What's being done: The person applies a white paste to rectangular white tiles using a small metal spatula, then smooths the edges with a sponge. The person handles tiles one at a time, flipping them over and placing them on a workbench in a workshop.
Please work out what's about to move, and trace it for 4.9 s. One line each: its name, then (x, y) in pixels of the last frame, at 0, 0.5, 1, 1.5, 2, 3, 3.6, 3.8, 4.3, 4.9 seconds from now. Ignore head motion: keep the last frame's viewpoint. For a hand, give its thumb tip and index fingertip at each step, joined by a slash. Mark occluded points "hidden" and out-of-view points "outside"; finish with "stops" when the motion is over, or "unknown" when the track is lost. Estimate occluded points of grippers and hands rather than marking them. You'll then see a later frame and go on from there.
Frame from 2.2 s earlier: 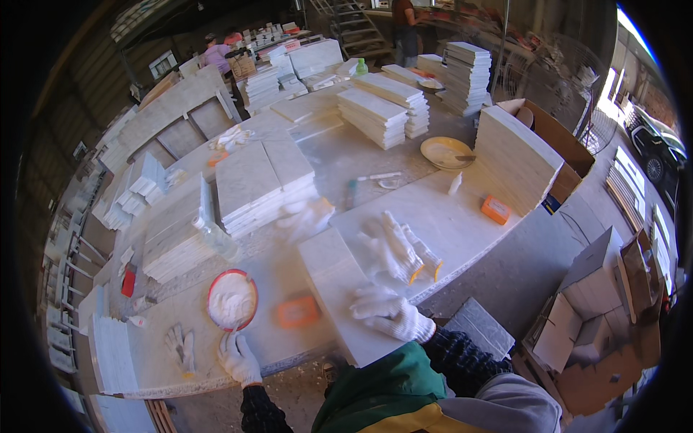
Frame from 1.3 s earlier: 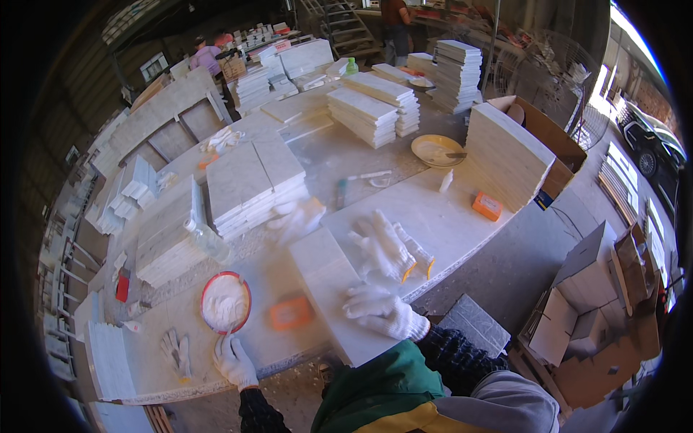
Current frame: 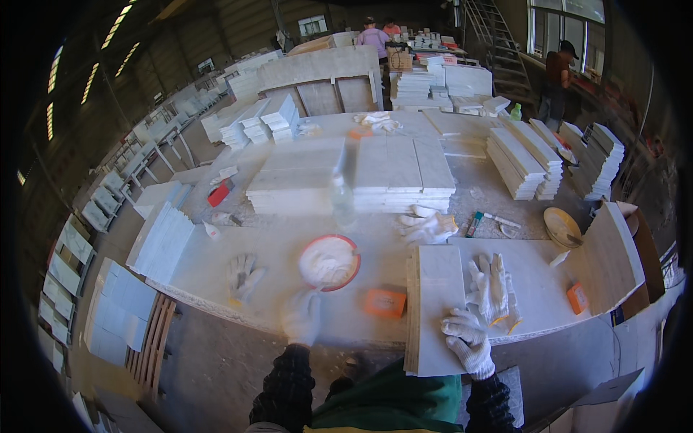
white marble tile: (516, 150) (516, 150) (516, 150) (516, 150) (516, 150) (517, 165) (517, 165) (518, 162) (525, 182) (349, 297)
left hand: (317, 300)/(314, 294) (312, 299)/(311, 292) (357, 316)/(359, 303) (372, 300)/(373, 287) (369, 312)/(371, 298) (380, 310)/(380, 295) (383, 309)/(381, 295) (384, 308)/(381, 295) (389, 304)/(385, 289) (342, 316)/(358, 296)
right hand: (447, 340)/(444, 329) (461, 338)/(458, 326) (502, 322)/(503, 310) (521, 219)/(537, 199) (523, 184)/(542, 166) (536, 196)/(544, 180) (529, 195)/(535, 181) (530, 191)/(535, 180) (558, 225)/(552, 226) (419, 359)/(416, 324)

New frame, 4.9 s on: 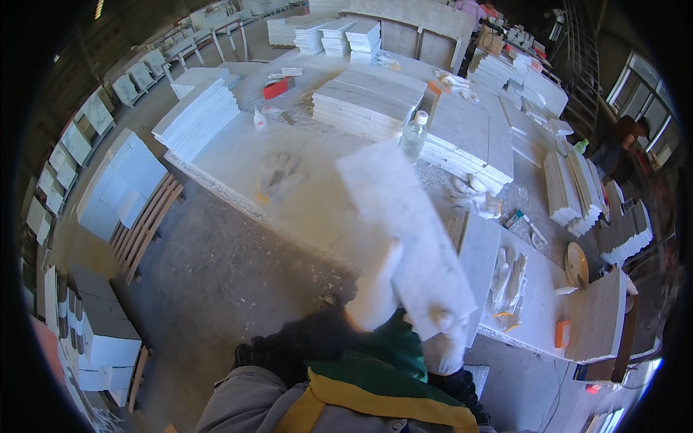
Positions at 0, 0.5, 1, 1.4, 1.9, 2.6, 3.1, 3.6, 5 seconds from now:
white marble tile: (406, 233) (289, 240) (309, 203) (313, 202) (311, 196) (316, 192) (311, 188) (314, 188) (310, 180)
white marble tile: (406, 236) (291, 240) (310, 200) (318, 198) hidden hidden hidden hidden hidden
left hand: (387, 249)/(403, 236) (275, 228)/(284, 224) (303, 189)/(306, 187) (306, 185)/(302, 174) (314, 216)/(310, 185) (320, 219)/(314, 187) (319, 202)/(316, 178) (337, 204)/(344, 183) (295, 231)/(286, 194)
right hand: (444, 319)/(444, 285) (384, 337)/(382, 314) (401, 330)/(400, 310) (399, 329)/(397, 309) (408, 348)/(410, 321) (432, 307)/(439, 285) (435, 311)/(443, 289) (464, 310)/(472, 289) (442, 298)/(455, 277)

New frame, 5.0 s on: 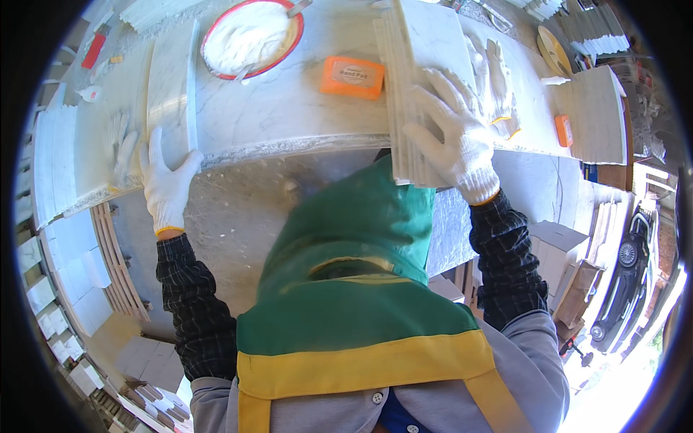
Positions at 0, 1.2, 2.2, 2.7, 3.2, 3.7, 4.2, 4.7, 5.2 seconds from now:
white marble tile: (171, 92) (170, 113) (185, 104) (198, 137) (198, 147) (218, 153) (245, 161) (213, 183) (194, 150)
left hand: (194, 156)/(157, 130) (173, 170)/(176, 154) (175, 123)/(200, 82) (215, 162)/(218, 116) (176, 177)/(196, 115) (165, 179)/(198, 119) (184, 174)/(228, 128) (166, 193)/(194, 139) (197, 167)/(215, 147)
right hand: (415, 128)/(420, 92) (269, 176)/(260, 151) (334, 164)/(301, 130) (292, 165)/(315, 114) (324, 164)/(309, 127) (319, 210)/(321, 137) (329, 209)/(341, 133) (322, 203)/(317, 158) (332, 168)/(327, 148)

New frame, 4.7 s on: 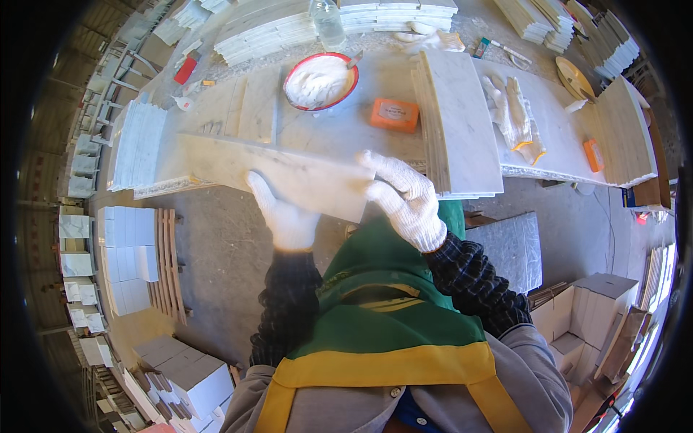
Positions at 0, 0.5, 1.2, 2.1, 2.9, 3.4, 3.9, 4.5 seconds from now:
white marble tile: (284, 173) (272, 154) (330, 155) (331, 136) (305, 140) (323, 164) (340, 175) (342, 179)
left hand: (245, 178)/(273, 147) (273, 165)/(289, 156) (301, 166)/(314, 164) (306, 166)/(318, 148) (256, 163)/(282, 133) (282, 161)/(304, 146) (299, 180)/(314, 170) (303, 193)/(315, 176)
right hand: (362, 194)/(361, 160) (376, 182)/(375, 169) (357, 171)/(353, 155) (377, 159)/(369, 160) (370, 224)/(362, 197) (359, 257)/(352, 248) (355, 212)/(350, 195) (364, 188)/(357, 173)

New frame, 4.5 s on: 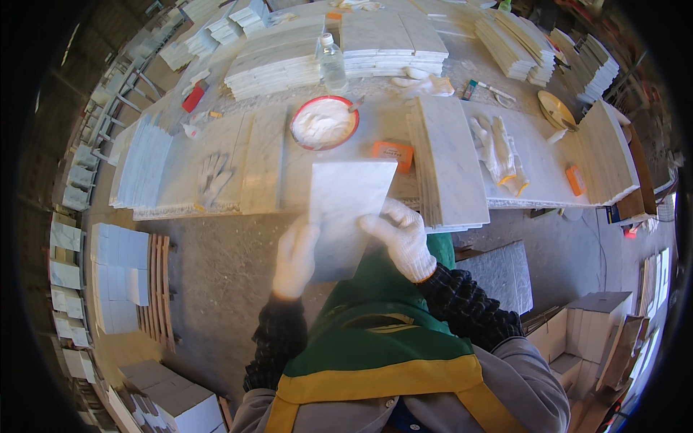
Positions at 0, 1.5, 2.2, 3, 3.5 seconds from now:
white marble tile: (345, 214) (336, 241) (339, 243) (346, 239) (338, 231)
left hand: (309, 226)/(319, 211) (307, 241)/(315, 233) (310, 240)/(318, 234) (326, 245)/(330, 239) (313, 229)/(320, 226)
right hand: (366, 221)/(359, 209) (381, 209)/(372, 199) (386, 226)/(371, 204) (365, 204)/(367, 201) (385, 186)/(377, 181)

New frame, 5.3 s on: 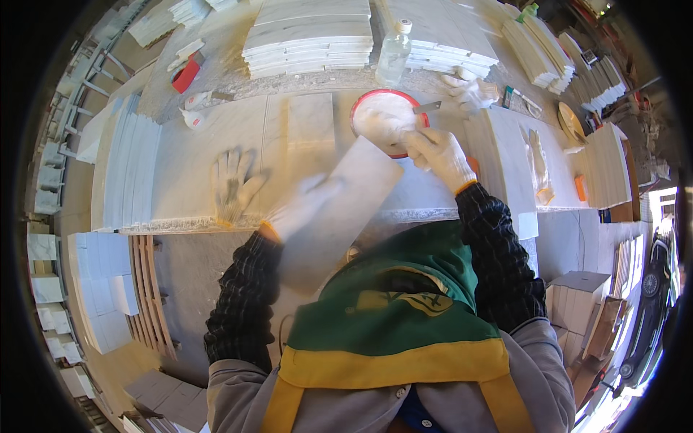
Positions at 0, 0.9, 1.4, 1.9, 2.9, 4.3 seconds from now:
white marble tile: (341, 209) (339, 201) (333, 198) (352, 201) (358, 199) (358, 200)
small metal spatula: (398, 141) (420, 134) (415, 128) (414, 139) (416, 130) (419, 125)
left hand: (339, 185)/(339, 185) (331, 169)/(326, 170) (323, 175)/(312, 177) (341, 179)/(341, 181) stops
right hand: (411, 136)/(408, 147) (435, 147)/(428, 143) (435, 133)/(432, 132) (429, 146)/(424, 142) (436, 142)/(428, 137) (444, 137)/(437, 131)

